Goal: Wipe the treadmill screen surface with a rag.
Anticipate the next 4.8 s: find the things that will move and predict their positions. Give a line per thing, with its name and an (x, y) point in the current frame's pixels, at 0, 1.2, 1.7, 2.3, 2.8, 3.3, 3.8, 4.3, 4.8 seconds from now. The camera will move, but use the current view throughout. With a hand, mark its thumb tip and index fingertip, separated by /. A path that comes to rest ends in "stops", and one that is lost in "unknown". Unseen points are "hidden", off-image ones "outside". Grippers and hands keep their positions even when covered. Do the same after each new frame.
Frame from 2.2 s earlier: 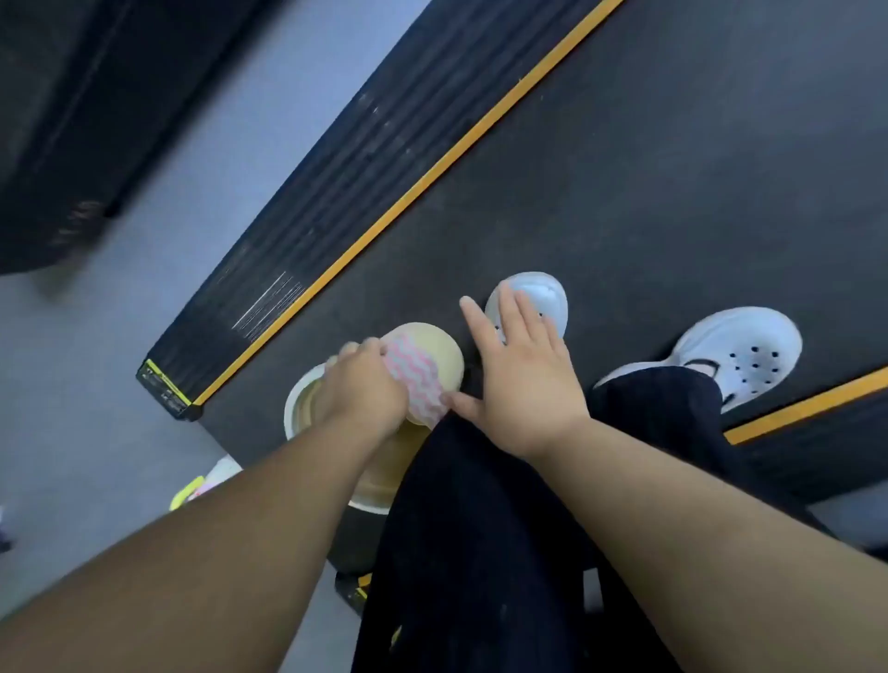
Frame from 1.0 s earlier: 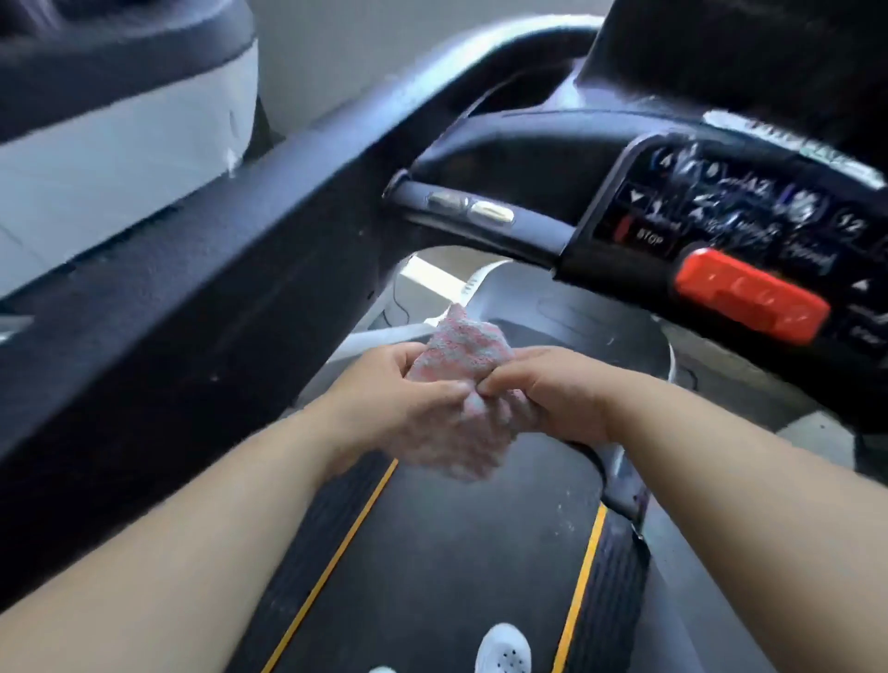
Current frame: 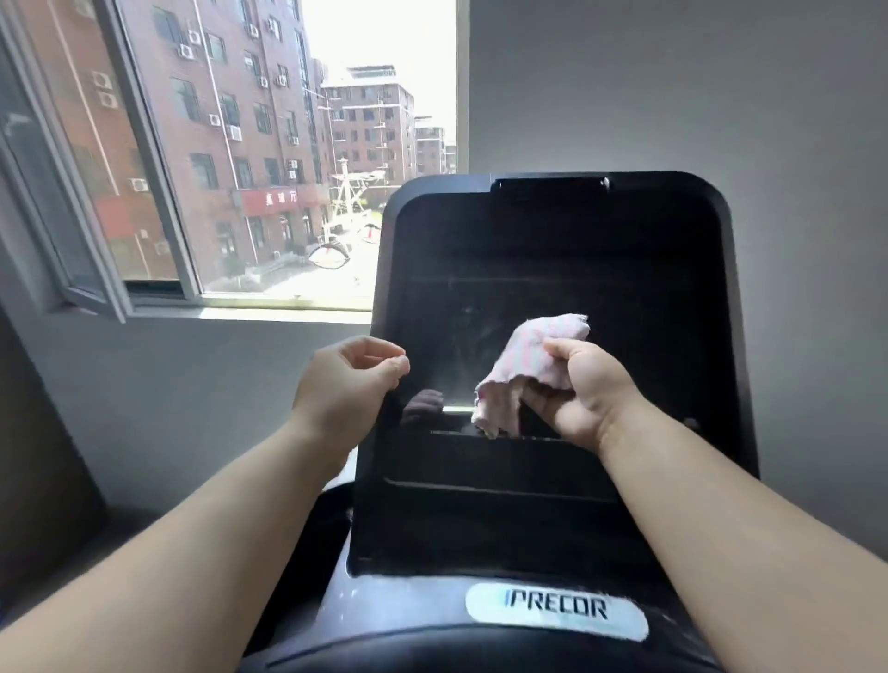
pink and white patterned rag: (529, 364) (436, 240) (437, 245) (444, 241) (434, 267) (524, 283) (567, 321) (575, 364) (497, 379)
left hand: (404, 357)/(405, 357) (391, 280)/(383, 240) (390, 282)/(386, 243) (389, 282)/(383, 243) (387, 285)/(383, 253) (380, 308)/(378, 278) (373, 338)/(369, 307) (370, 359)/(366, 328) (370, 373)/(365, 343)
right hand: (544, 343)/(528, 343) (412, 262)/(405, 233) (438, 252)/(438, 239) (409, 251)/(413, 223) (423, 280)/(415, 251) (502, 296)/(513, 265) (545, 318)/(568, 291) (550, 355)/(576, 339) (467, 385)/(496, 355)

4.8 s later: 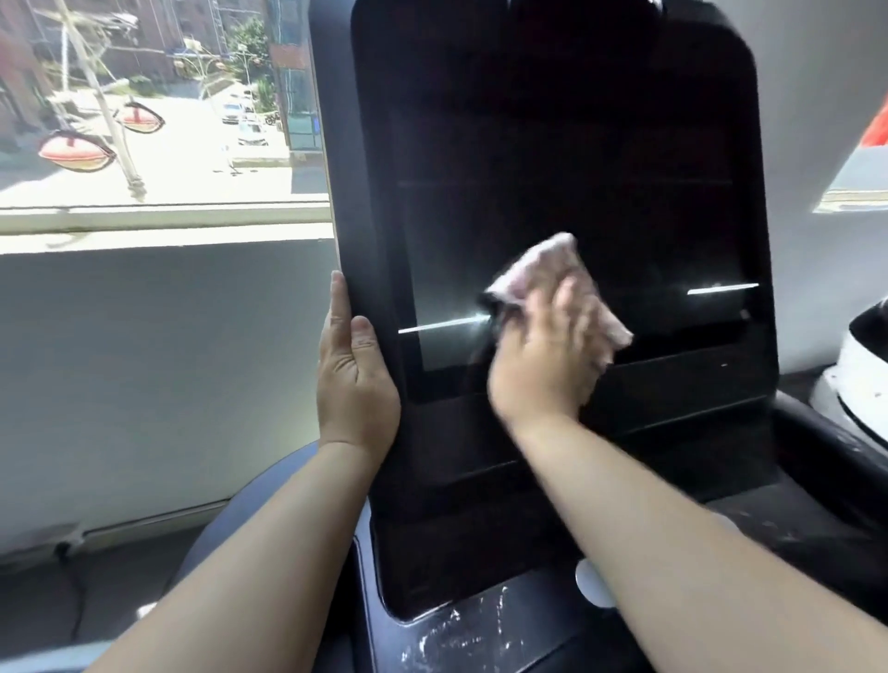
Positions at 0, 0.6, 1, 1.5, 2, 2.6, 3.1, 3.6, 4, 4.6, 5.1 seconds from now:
pink and white patterned rag: (559, 298) (477, 413) (478, 417) (551, 418) (578, 353) (629, 129) (622, 111) (559, 91) (508, 65) (594, 95) (628, 95)
left hand: (356, 319)/(335, 267) (358, 333)/(337, 282) (360, 333)/(333, 284) (471, 317)/(473, 255) (466, 268)/(444, 207) (443, 266)/(429, 210) (410, 152)/(388, 95) (374, 89)/outside (381, 115)/outside (412, 135)/(405, 64) (497, 175)/(482, 127)
right hand: (514, 313)/(548, 264) (443, 459)/(426, 402) (431, 469)/(420, 402) (519, 465)/(501, 399) (571, 406)/(536, 369) (589, 148)/(579, 101) (587, 105)/(609, 55) (540, 103)/(534, 81) (488, 79)/(471, 35) (563, 107)/(566, 61) (590, 110)/(585, 57)

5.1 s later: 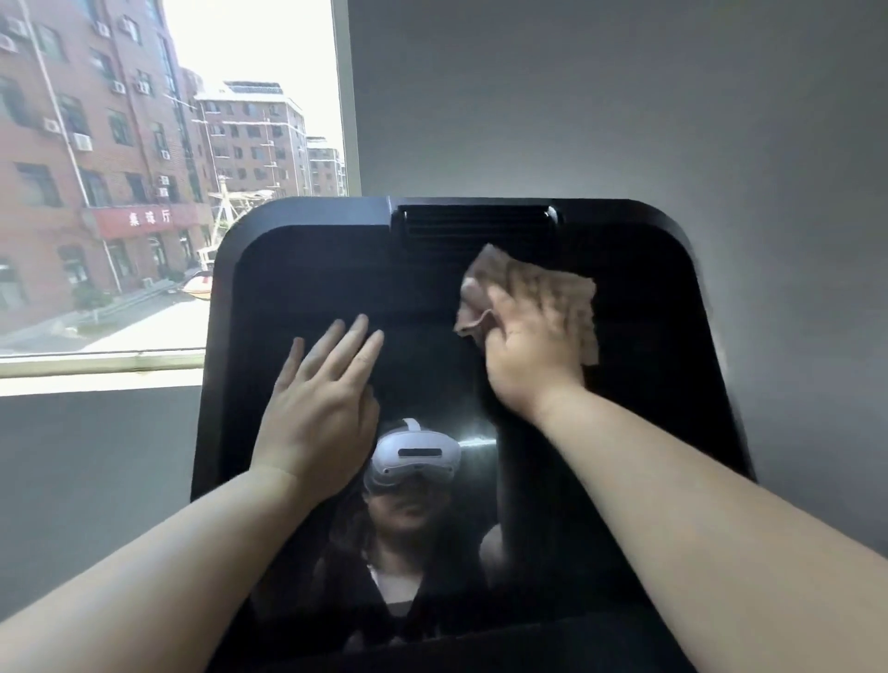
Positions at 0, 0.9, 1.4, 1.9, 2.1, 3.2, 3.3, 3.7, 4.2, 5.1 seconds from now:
pink and white patterned rag: (529, 301) (567, 349) (553, 380) (491, 384) (508, 410) (591, 595) (452, 571) (540, 662) (505, 620) (700, 420)
left hand: (366, 392)/(373, 338) (597, 378)/(564, 372) (573, 424)/(565, 387) (521, 416)/(499, 384) (556, 423)/(519, 381) (600, 646)/(598, 582) (483, 611)/(468, 546) outside/(548, 642) (548, 672)/(524, 592) (719, 431)/(689, 379)
right hand: (487, 316)/(482, 269) (686, 312)/(715, 269) (685, 330)/(707, 281) (681, 368)/(690, 316) (668, 383)/(663, 337) (690, 471)/(678, 415) (697, 499)/(686, 443) (708, 508)/(690, 450) (713, 533)/(699, 470) (743, 413)/(723, 378)

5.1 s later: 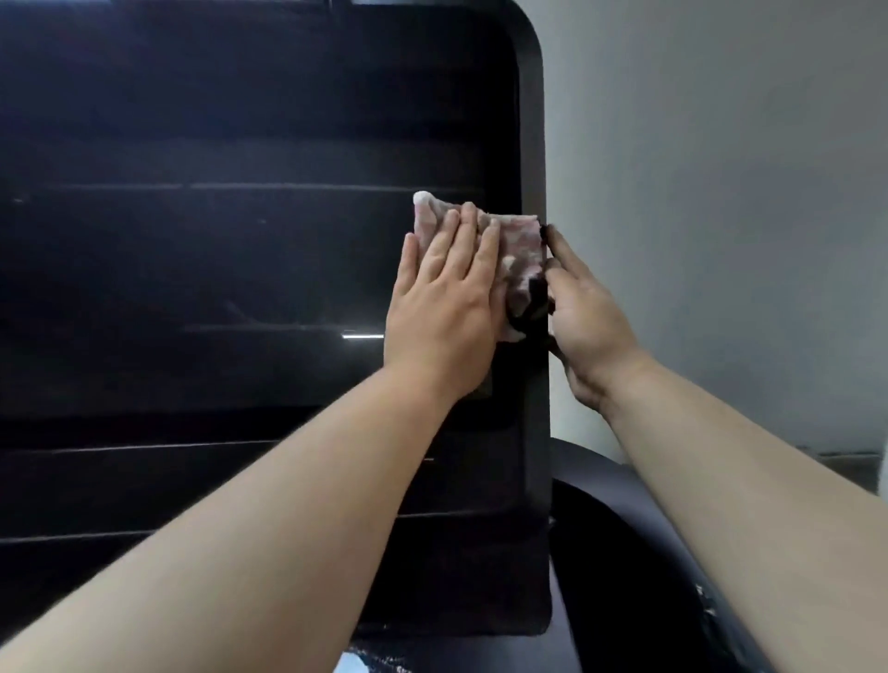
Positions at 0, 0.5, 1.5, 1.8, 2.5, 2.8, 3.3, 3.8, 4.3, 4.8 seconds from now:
pink and white patterned rag: (483, 260) (479, 239) (471, 103) (394, 96) (440, 141) (294, 124) (329, 154) (397, 253) (335, 261) (325, 226)
left hand: (495, 270)/(482, 213) (492, 255)/(484, 209) (486, 126)/(500, 83) (406, 111)/(412, 51) (446, 182)/(455, 137) (328, 141)/(297, 94) (372, 188)/(332, 131) (406, 303)/(408, 243) (330, 257)/(320, 253) (198, 281)/(215, 234)
right hand: (541, 256)/(535, 217) (538, 265)/(534, 226) (519, 136)/(533, 96) (510, 157)/(530, 105) (523, 157)/(530, 112) (523, 156)/(532, 113) (523, 161)/(534, 118) (520, 173)/(518, 125) (393, 243)/(362, 231) (357, 237)/(341, 206)

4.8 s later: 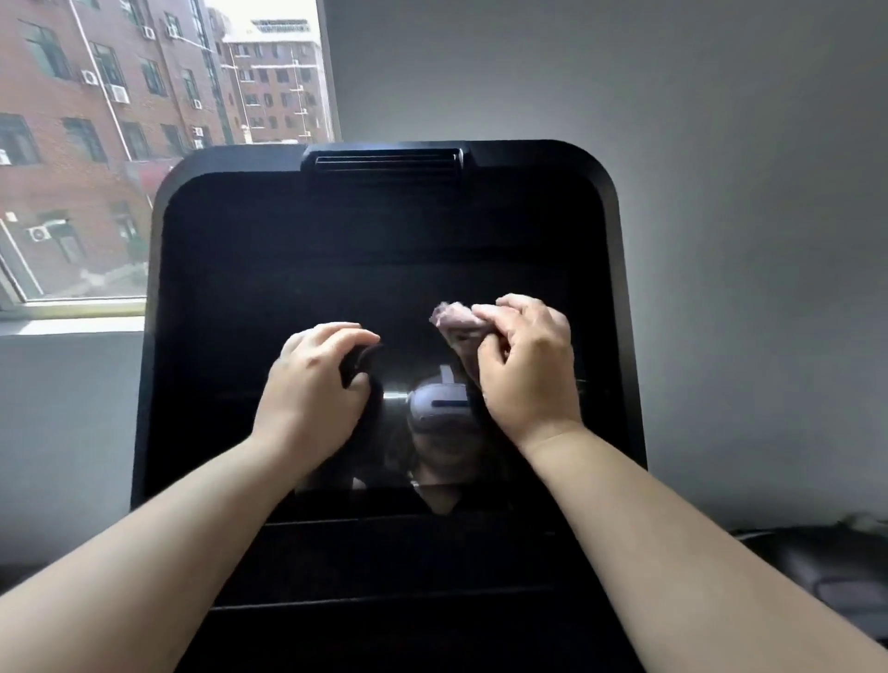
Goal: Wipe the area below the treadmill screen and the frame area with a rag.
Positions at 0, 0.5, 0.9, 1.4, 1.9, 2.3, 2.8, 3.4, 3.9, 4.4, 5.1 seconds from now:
pink and white patterned rag: (465, 333) (484, 377) (505, 543) (623, 615) (651, 616) (579, 652) (563, 624) (571, 614) (485, 642) (440, 652) outside
left hand: (360, 378)/(374, 340) (256, 477)/(291, 428) (333, 571)/(358, 515) outside/(498, 668) (466, 664)/(510, 659) (473, 669)/(516, 669) (393, 615)/(444, 580) (391, 619)/(451, 582) (348, 639)/(409, 595) (302, 649)/(366, 599) outside/(331, 620)
right hand: (493, 342)/(476, 316) (500, 421)/(494, 376) (541, 595)/(507, 545) (640, 645)/(630, 615) (669, 626)/(667, 622) (608, 671)/(589, 656) (586, 643)/(579, 621) (575, 623)/(586, 607) (511, 645)/(518, 641) outside/(460, 648) outside

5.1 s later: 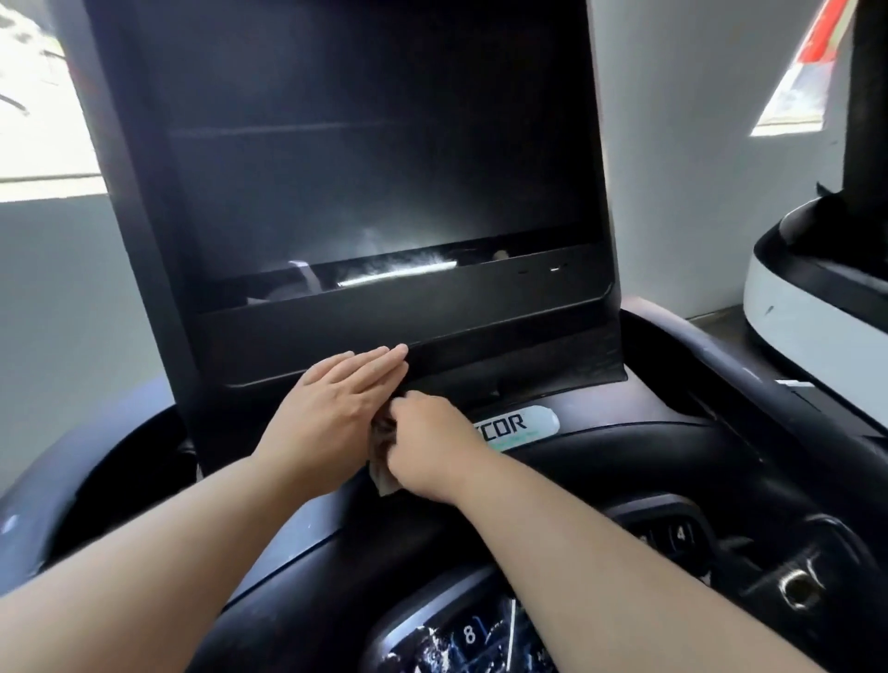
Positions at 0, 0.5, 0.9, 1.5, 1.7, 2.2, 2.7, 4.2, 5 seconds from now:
pink and white patterned rag: (383, 452) (410, 379) (499, 340) (520, 391) (583, 380) (532, 393) (521, 382) (396, 410) (423, 360)
left hand: (367, 416)/(393, 371) (305, 423)/(340, 378) (309, 420)/(340, 380) (498, 396)/(514, 372) (555, 372)/(582, 367) (505, 400)/(523, 394) (517, 389)/(518, 371) (387, 434)/(399, 416) (431, 383)/(435, 390)
right hand: (387, 435)/(387, 432) (415, 397)/(408, 385) (491, 348)/(500, 345) (651, 397)/(635, 383) (657, 404)/(636, 385) (619, 362)/(593, 356) (594, 371)/(577, 368) (482, 404)/(471, 392) (482, 414)/(473, 406)

